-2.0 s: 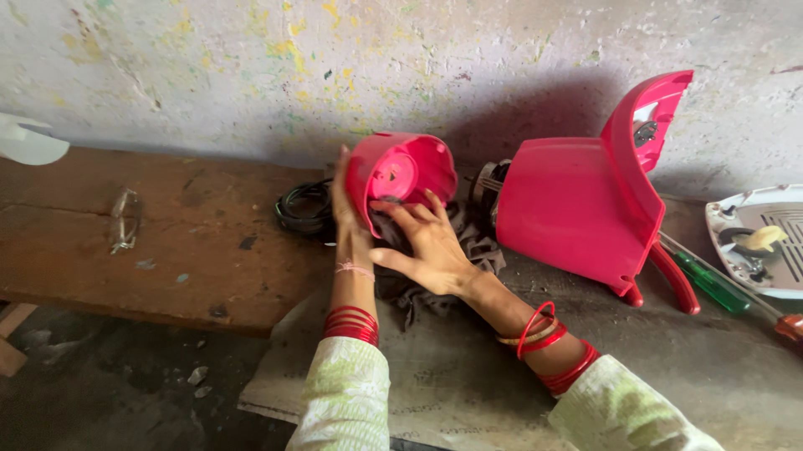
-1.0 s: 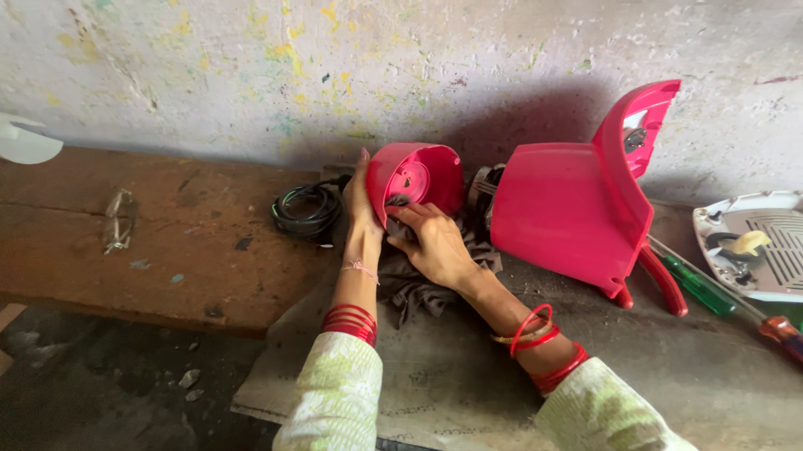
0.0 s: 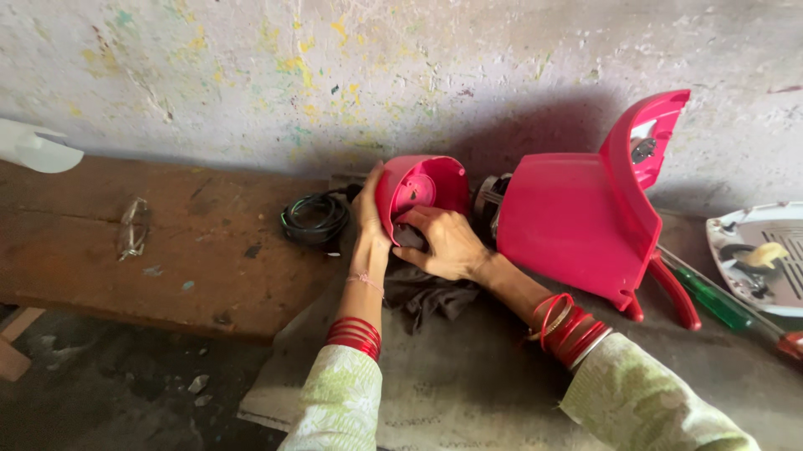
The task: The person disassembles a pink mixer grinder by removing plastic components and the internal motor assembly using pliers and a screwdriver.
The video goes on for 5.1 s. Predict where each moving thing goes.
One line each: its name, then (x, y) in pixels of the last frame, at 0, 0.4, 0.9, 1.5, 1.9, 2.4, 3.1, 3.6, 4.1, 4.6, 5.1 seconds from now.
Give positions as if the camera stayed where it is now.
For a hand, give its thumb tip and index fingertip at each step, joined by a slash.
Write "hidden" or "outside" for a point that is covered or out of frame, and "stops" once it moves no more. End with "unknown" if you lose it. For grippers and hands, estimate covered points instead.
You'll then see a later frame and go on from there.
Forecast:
dark brown cloth rag: (424, 283) (423, 279) (430, 264) (424, 275) stops
left hand: (380, 165)/(389, 168) (381, 162)/(391, 169) (366, 161)/(388, 161) (375, 161)/(389, 162) (378, 161)/(388, 164) (371, 158)/(387, 160) (380, 160)/(388, 162) (378, 158)/(385, 163) (357, 159)/(380, 159) (377, 161)/(395, 164) (365, 161)/(385, 162)
right hand: (403, 251)/(405, 220) (401, 244)/(403, 212) (438, 193)/(440, 180) (422, 226)/(411, 181) (421, 222)/(428, 183) (419, 229)/(413, 210) (428, 228)/(421, 211) (426, 224)/(420, 174) (415, 235)/(411, 213) (415, 223)/(405, 177) (430, 228)/(416, 191)

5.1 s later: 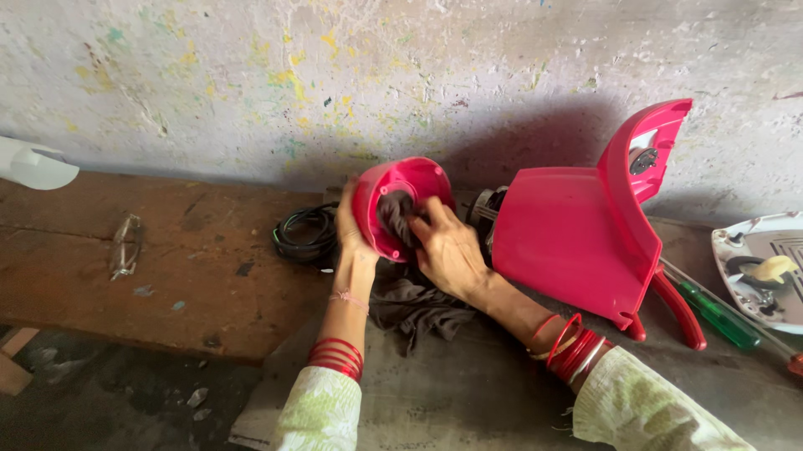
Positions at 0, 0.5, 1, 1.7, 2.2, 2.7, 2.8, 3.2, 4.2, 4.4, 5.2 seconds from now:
pink cup-shaped plastic cover: (401, 205) (400, 205) (381, 204) (395, 172) (386, 191) (400, 201) (399, 199) (400, 199) (384, 189) (376, 190) (365, 197)
dark brown cloth rag: (413, 294) (410, 293) (430, 280) (437, 273) (424, 266) (399, 299) (399, 298) (402, 301) (425, 268) (413, 273) (396, 275)
left hand: (355, 179)/(377, 179) (358, 179)/(366, 179) (340, 174)/(364, 175) (343, 167)/(375, 150) (330, 170)/(343, 171) (356, 170)/(363, 175) (357, 172)/(364, 178) (354, 170)/(362, 188) (320, 181)/(344, 212) (331, 172)/(351, 196) (332, 175)/(338, 206)
right hand: (420, 248)/(406, 211) (427, 246)/(419, 223) (473, 215)/(474, 206) (475, 153)/(453, 153) (466, 161)/(489, 152) (400, 238)/(386, 220) (405, 228)/(399, 212) (402, 230)/(408, 231) (442, 154)/(430, 163) (426, 168)/(418, 155) (391, 163)/(392, 133)

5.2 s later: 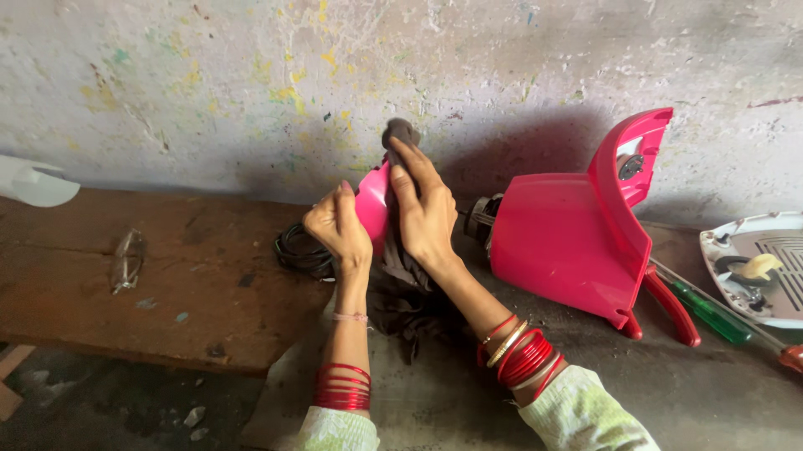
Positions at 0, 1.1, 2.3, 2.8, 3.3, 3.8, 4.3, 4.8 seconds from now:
pink cup-shaped plastic cover: (374, 205) (383, 207) (366, 209) (373, 201) (395, 204) (388, 205) (399, 180) (381, 203)
dark brown cloth rag: (405, 278) (423, 279) (400, 279) (411, 273) (424, 278) (422, 273) (393, 289) (408, 262)
left hand: (343, 185)/(347, 214) (305, 187)/(325, 177) (328, 186)/(354, 187) (300, 186)/(320, 196) (321, 184)/(347, 181) (339, 168)/(350, 201) (351, 176)/(353, 188) (345, 184)/(352, 221)
right hand: (400, 172)/(399, 145) (445, 169)/(407, 174) (388, 182)/(389, 149) (407, 222)/(406, 191) (446, 183)/(419, 187) (439, 174)/(414, 171) (352, 215)/(342, 176) (428, 168)/(420, 162)

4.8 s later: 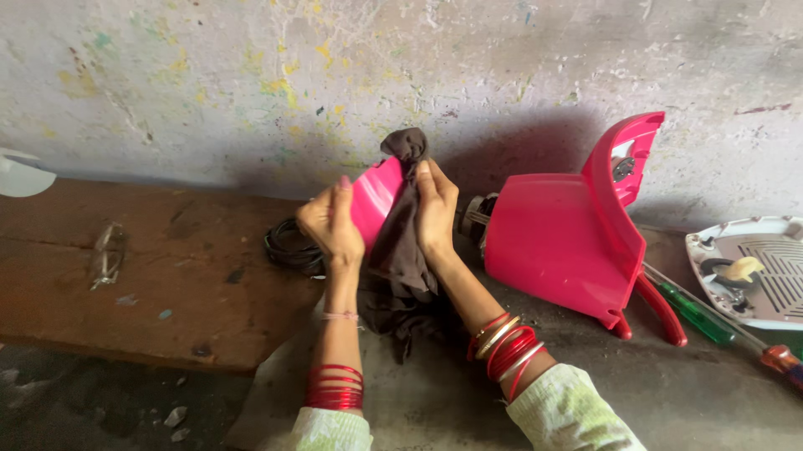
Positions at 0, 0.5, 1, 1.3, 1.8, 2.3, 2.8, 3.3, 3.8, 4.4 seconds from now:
pink cup-shaped plastic cover: (376, 200) (371, 202) (362, 185) (336, 192) (347, 190) (347, 201) (338, 197) (344, 186) (337, 187) (372, 192)
dark brown cloth rag: (401, 261) (403, 263) (394, 301) (391, 268) (389, 293) (396, 265) (390, 296) (394, 300) (408, 266) (406, 293)
left hand: (340, 180)/(346, 218) (314, 178)/(331, 182) (285, 186)/(317, 181) (277, 189)/(293, 185) (290, 179)/(309, 186) (297, 182)/(312, 185) (282, 178)/(302, 179) (295, 171)/(315, 189) (279, 193)/(303, 171) (310, 182)/(331, 164)
right hand: (424, 165)/(415, 159) (436, 174)/(428, 166) (351, 227)/(337, 203) (421, 182)/(418, 169) (384, 231)/(358, 211) (424, 181)/(436, 178) (333, 257)/(353, 189) (370, 245)/(383, 199) (437, 198)/(440, 173) (435, 171)/(419, 161)

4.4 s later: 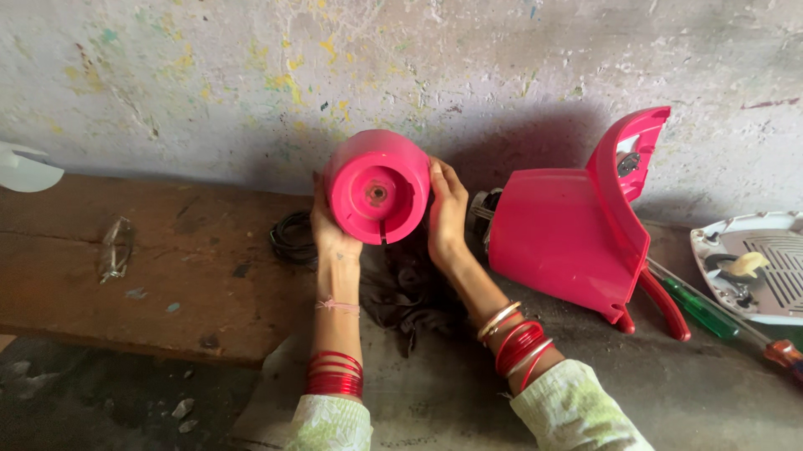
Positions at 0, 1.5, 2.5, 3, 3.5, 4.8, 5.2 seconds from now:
pink cup-shaped plastic cover: (378, 187) (398, 188) (374, 180) (350, 174) (389, 195) (398, 188) (399, 192)
dark brown cloth rag: (409, 286) (409, 286) (414, 284) (414, 259) (420, 249) (419, 261) (420, 265)
left hand: (316, 177)/(337, 160) (346, 183)/(376, 174) (320, 181)/(346, 168) (299, 182)/(324, 167) (353, 173)/(360, 173) (351, 190)/(361, 188) (355, 180)/(365, 198)
right hand: (441, 166)/(425, 157) (456, 169)/(441, 158) (404, 235)/(406, 213) (430, 181)/(430, 176) (456, 162)/(468, 153) (390, 206)/(409, 179) (385, 212)/(406, 185)

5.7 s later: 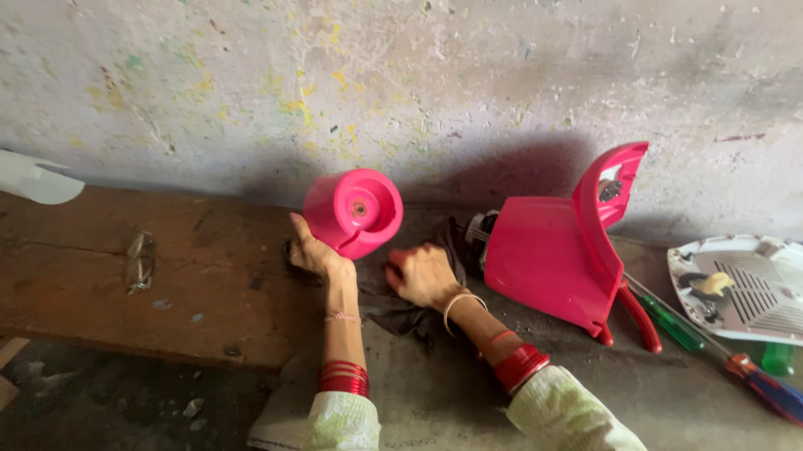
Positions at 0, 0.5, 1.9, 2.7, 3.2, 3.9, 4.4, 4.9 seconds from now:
pink cup-shaped plastic cover: (353, 213) (372, 213) (305, 212) (298, 216) (304, 225) stops
dark brown cloth rag: (404, 307) (403, 288) stops
left hand: (294, 215)/(312, 217) (316, 204)/(328, 200) (345, 206)/(293, 198) (335, 210)/(322, 198) (370, 209)/(370, 195) (475, 245)/(458, 204) (484, 216)/(465, 197) (454, 237)/(459, 220)
right hand: (388, 265)/(398, 260) (382, 258)/(432, 194) (389, 250)/(398, 222) (388, 250)/(393, 245) (406, 233)/(409, 217) (538, 210)/(518, 204) (622, 174)/(617, 167) (579, 267)/(574, 229)

